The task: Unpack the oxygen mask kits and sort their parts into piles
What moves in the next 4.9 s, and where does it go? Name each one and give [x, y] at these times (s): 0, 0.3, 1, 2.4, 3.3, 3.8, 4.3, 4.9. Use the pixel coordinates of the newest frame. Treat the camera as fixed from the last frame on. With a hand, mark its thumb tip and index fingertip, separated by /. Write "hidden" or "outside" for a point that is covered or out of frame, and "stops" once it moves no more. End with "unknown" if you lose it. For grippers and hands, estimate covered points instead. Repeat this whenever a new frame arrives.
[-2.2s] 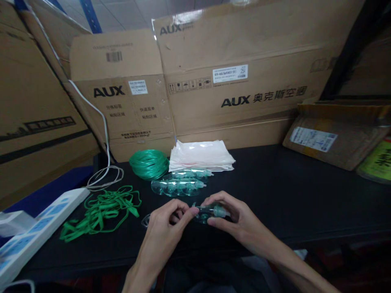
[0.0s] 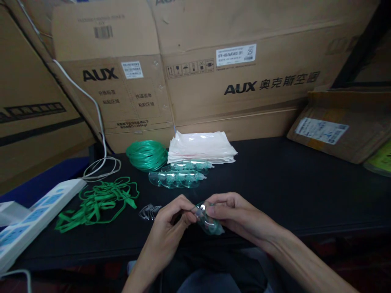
clear green oxygen mask: [209, 220] [209, 220] [204, 209] [203, 212] [213, 213] [206, 207] [195, 196] [193, 202]
metal nose clip: [201, 209] [199, 212] [198, 198] [202, 205] [204, 212] [202, 200] [198, 187] [199, 188]
left hand: [196, 211]/[197, 222] [198, 212]/[197, 226] [196, 195]/[196, 191] [200, 204]/[190, 202] [192, 198]/[201, 199] [196, 198]/[201, 199] [189, 192]/[197, 186] [191, 196]/[196, 190]
right hand: [206, 211]/[200, 213] [204, 210]/[198, 211] [204, 203]/[197, 201] [205, 207]/[200, 206] [209, 199]/[207, 209] [215, 185]/[207, 187] [207, 196]/[197, 190] [208, 194]/[202, 196]

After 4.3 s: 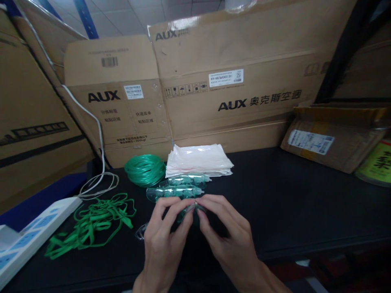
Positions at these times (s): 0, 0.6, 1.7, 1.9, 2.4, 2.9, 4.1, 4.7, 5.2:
clear green oxygen mask: [192, 214] [190, 221] [191, 219] [190, 221] [188, 224] [188, 223] [187, 227] [190, 223] [196, 215]
metal nose clip: [195, 204] [196, 206] [194, 211] [194, 212] [192, 214] [192, 214] [189, 217] [191, 215] [196, 211]
left hand: [186, 210]/[194, 203] [188, 214]/[194, 208] [188, 214]/[189, 210] [188, 217]/[190, 213] [184, 215]/[187, 213] [184, 215]/[187, 215] [185, 217]/[182, 218] [180, 215]/[186, 214] [185, 214]/[182, 206]
right hand: [204, 214]/[193, 208] [205, 212]/[199, 215] [200, 227]/[199, 216] [202, 228]/[200, 219] [197, 230]/[191, 232] [200, 228]/[193, 228] [194, 237]/[189, 225] [197, 234]/[189, 211] [195, 235]/[197, 205]

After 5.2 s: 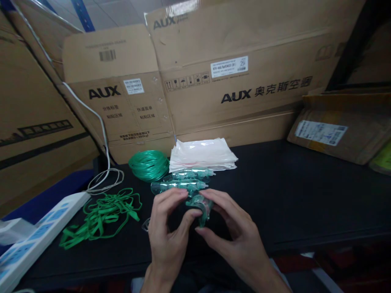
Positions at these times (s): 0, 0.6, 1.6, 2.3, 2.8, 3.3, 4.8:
clear green oxygen mask: [200, 208] [200, 206] [202, 215] [219, 213] [217, 215] [220, 208] [237, 188]
metal nose clip: [200, 204] [198, 203] hidden [218, 205] [214, 209] [218, 201] hidden
green elastic strap: hidden hidden hidden hidden [116, 216] [91, 127] [225, 195]
left hand: [190, 207]/[187, 199] [197, 205]/[203, 194] [199, 212]/[203, 219] [138, 203]/[141, 211] [130, 204]/[128, 214] [75, 101]/[75, 103] [222, 195]/[227, 196]
right hand: [201, 227]/[201, 198] [210, 212]/[201, 191] [200, 224]/[191, 206] [214, 212]/[209, 200] [210, 216]/[206, 205] [216, 205]/[211, 198] [239, 186]/[232, 180]

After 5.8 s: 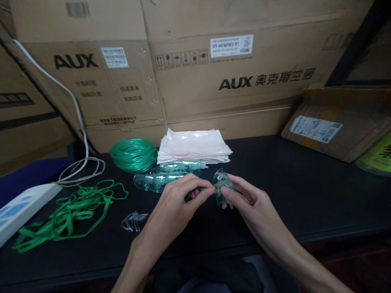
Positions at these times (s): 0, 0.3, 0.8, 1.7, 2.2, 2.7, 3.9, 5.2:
clear green oxygen mask: [223, 186] [225, 186] [221, 188] [218, 194] [217, 196] [208, 193] [226, 198] [225, 184]
green elastic strap: [195, 194] [208, 192] [215, 197] [209, 198] [210, 199] [200, 196] [206, 226] [193, 216]
left hand: [212, 192]/[216, 193] [212, 194]/[217, 194] [212, 195]/[213, 188] [218, 207]/[221, 192] [215, 207]/[221, 198] [207, 197]/[209, 190] [201, 201]/[215, 190] [205, 186]/[210, 185]
right hand: [221, 189]/[218, 175] [220, 191]/[218, 176] [222, 192]/[218, 174] [220, 199]/[220, 196] [220, 197]/[221, 201] [237, 186]/[238, 189] [230, 193]/[221, 182] [231, 188]/[226, 179]

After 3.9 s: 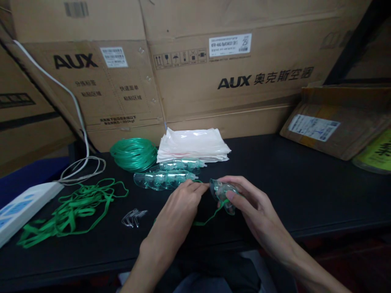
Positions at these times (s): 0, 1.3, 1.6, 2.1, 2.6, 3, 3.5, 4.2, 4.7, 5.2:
clear green oxygen mask: [224, 195] [222, 182] [222, 182] [219, 185] [208, 179] [215, 179] [218, 194] [207, 191] [208, 193] [208, 186]
green elastic strap: [204, 222] [191, 212] [191, 214] [188, 235] [177, 236] [176, 209] [194, 219] [194, 203] [193, 217] [194, 215]
left hand: [199, 198]/[213, 188] [203, 183]/[208, 182] [203, 185]/[206, 186] [200, 187]/[204, 189] [198, 170]/[200, 168] [206, 169]/[211, 164] [213, 192]/[218, 186] [203, 192]/[207, 187] [202, 189]/[206, 185] [202, 186]/[203, 181]
right hand: [227, 190]/[219, 180] [228, 185]/[224, 177] [228, 185]/[222, 176] [224, 191]/[222, 180] [216, 185]/[214, 175] [225, 183]/[218, 179] [215, 192]/[214, 190] [229, 184]/[227, 187] [226, 202]/[214, 185] [221, 202]/[213, 168]

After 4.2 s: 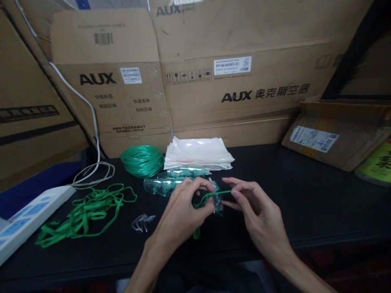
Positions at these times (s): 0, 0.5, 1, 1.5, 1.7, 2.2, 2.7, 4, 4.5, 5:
clear green oxygen mask: [213, 198] [214, 199] [215, 192] [239, 192] [240, 192] [237, 195] stops
green elastic strap: [201, 208] [201, 222] [202, 219] [213, 216] stops
coiled green oxygen tube: hidden hidden hidden hidden hidden [148, 153] [146, 150] [140, 150] [145, 151] [138, 141]
left hand: [209, 199]/[214, 193] [209, 195]/[212, 191] [210, 192]/[210, 188] [184, 178]/[185, 170] [151, 149]/[149, 150] [153, 154]/[149, 152] [152, 149]/[149, 147] [139, 147]/[136, 145] [153, 149]/[148, 150] [147, 132]/[134, 136]
right hand: [235, 191]/[233, 194] [232, 208]/[221, 191] [228, 207]/[219, 175] [229, 196]/[226, 191] [231, 194]/[227, 192] [229, 198]/[226, 196] stops

